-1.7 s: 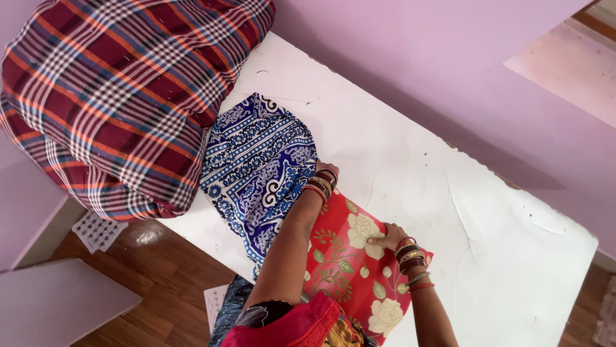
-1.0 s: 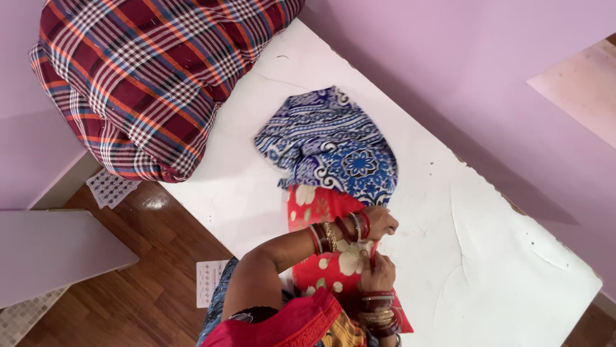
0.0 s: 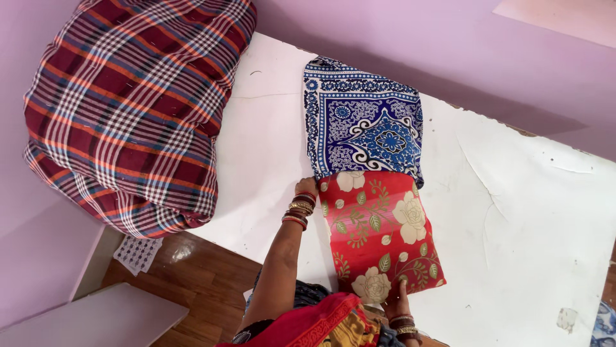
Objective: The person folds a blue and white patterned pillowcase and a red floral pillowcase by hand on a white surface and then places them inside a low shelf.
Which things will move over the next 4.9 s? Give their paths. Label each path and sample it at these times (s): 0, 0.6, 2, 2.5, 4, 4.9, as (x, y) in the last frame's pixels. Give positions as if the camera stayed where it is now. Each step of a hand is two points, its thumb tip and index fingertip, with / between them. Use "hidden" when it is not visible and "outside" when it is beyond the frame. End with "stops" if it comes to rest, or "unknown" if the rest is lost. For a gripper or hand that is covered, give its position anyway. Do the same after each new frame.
blue and white patterned pillowcase: (363, 120) (294, 147) (300, 137) (308, 146) (339, 216) (339, 233)
red floral pillow: (378, 233) (373, 227) (364, 236) (362, 243) (392, 116) hidden
left hand: (317, 183)/(316, 181) (309, 251)/(312, 250) (325, 191)/(305, 179) (308, 236)/(303, 235) (218, 84)/(212, 115) outside/(164, 37)
right hand: (406, 274)/(389, 271) (390, 248)/(386, 244) (387, 247)/(375, 241) (377, 256)/(366, 248) (555, 145)/(525, 168) outside

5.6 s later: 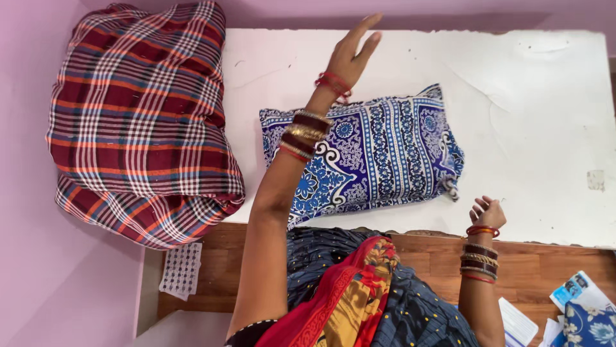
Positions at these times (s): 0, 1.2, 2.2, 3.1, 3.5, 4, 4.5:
blue and white patterned pillowcase: (364, 156) (347, 171) (358, 157) (356, 161) (351, 165) (355, 130) (353, 147)
left hand: (376, 39)/(376, 19) (289, 152)/(279, 139) (341, 196)/(331, 178) (324, 127)/(313, 116) (277, 140)/(264, 140) (245, 136)/(259, 140) (294, 160)/(289, 149)
right hand: (494, 194)/(484, 192) (380, 134)/(384, 123) (374, 193)/(380, 177) (366, 115)/(367, 111) (411, 135)/(416, 130) (442, 143)/(440, 136) (437, 177)/(435, 170)

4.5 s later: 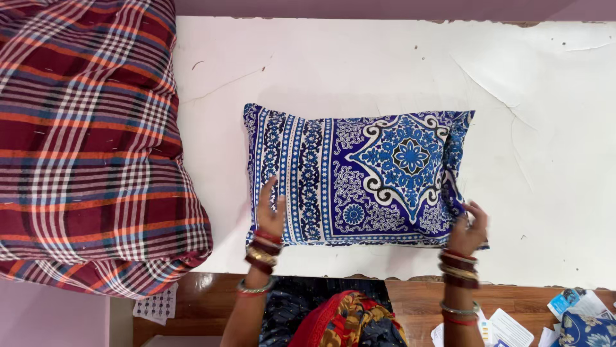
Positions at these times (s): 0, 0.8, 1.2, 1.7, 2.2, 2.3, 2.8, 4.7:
blue and white patterned pillowcase: (356, 178) (364, 186) (359, 182) (357, 179) (362, 182) (361, 185) (357, 184) (444, 276)
left hand: (284, 197)/(277, 181) (354, 171)/(338, 146) (291, 133)/(279, 125) (317, 181)/(314, 156) (318, 157)/(312, 134) (321, 150)/(316, 129) (288, 180)/(276, 154) unknown
right hand: (457, 212)/(455, 204) (357, 160)/(356, 143) (416, 132)/(417, 124) (317, 216)/(321, 190) (366, 190)/(374, 173) (366, 190)/(375, 171) (356, 193)/(367, 174) (490, 346)/(477, 333)

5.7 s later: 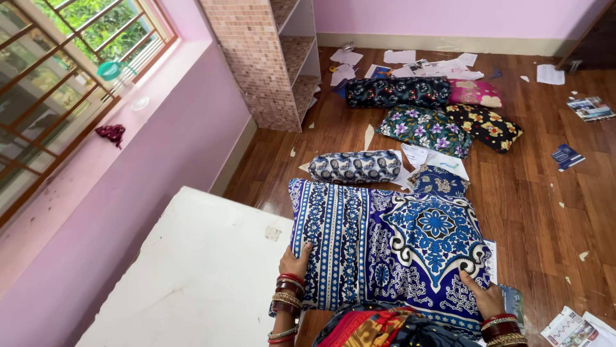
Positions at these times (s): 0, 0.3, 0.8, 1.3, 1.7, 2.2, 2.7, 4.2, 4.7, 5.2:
blue and white patterned pillowcase: (385, 251) (390, 199) (365, 132) (329, 86) (315, 62) (323, 27) (298, 20) (256, 9) stops
left hand: (309, 244)/(301, 250) (321, 189)/(312, 196) (310, 140)/(301, 150) (282, 100)/(276, 111) (276, 75)/(271, 87) (291, 36)/(287, 47) (265, 26)/(263, 37) (260, 27)/(244, 35) stops
right hand: (462, 271)/(461, 276) (459, 215)/(457, 225) (425, 120)/(424, 125) (379, 75)/(380, 81) (358, 48)/(361, 57) (355, 15)/(358, 20) (334, 13)/(335, 12) outside outside outside

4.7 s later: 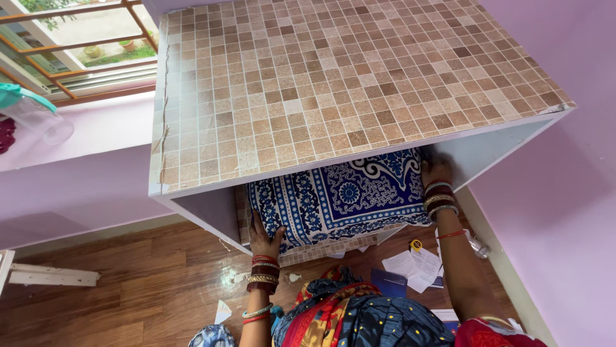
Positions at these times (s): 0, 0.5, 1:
left hand: (286, 226)/(252, 210) (287, 223)/(252, 207) (295, 237)/(272, 205)
right hand: (419, 154)/(429, 146) (401, 145)/(411, 138) (413, 211)/(421, 179)

